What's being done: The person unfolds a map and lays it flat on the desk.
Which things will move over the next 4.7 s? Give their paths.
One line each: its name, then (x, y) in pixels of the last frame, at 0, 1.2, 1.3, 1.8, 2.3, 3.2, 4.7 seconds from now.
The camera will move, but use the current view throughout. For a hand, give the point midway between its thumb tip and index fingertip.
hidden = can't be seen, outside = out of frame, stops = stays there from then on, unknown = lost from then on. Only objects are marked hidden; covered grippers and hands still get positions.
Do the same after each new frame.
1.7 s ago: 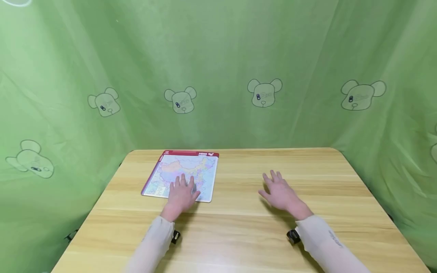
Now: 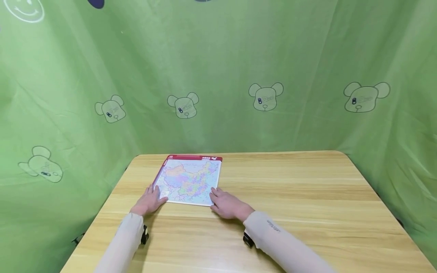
colorful map with red border: (187, 179) (188, 180) (189, 180) (194, 181) (200, 182) (210, 183) (227, 181)
left hand: (174, 191) (176, 194) (175, 194) (181, 195) (187, 196) unknown

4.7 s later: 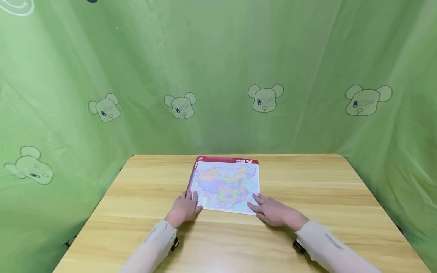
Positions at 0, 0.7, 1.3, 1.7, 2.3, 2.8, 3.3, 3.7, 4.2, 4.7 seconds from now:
colorful map with red border: (225, 184) (231, 184) (234, 185) stops
left hand: (210, 199) (215, 200) (220, 201) (221, 202) (221, 202) (221, 203) (222, 205) (223, 206) (224, 208) (226, 210)
right hand: (262, 207) (268, 209) (275, 209) (276, 209) unknown

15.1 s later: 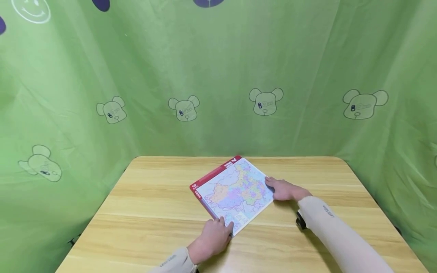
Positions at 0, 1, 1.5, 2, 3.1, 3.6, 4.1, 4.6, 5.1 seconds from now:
left hand: (242, 229) (219, 197) (213, 189) unknown
right hand: (279, 186) (275, 196) (266, 216) (262, 226) (265, 221) (265, 219) (267, 216) unknown

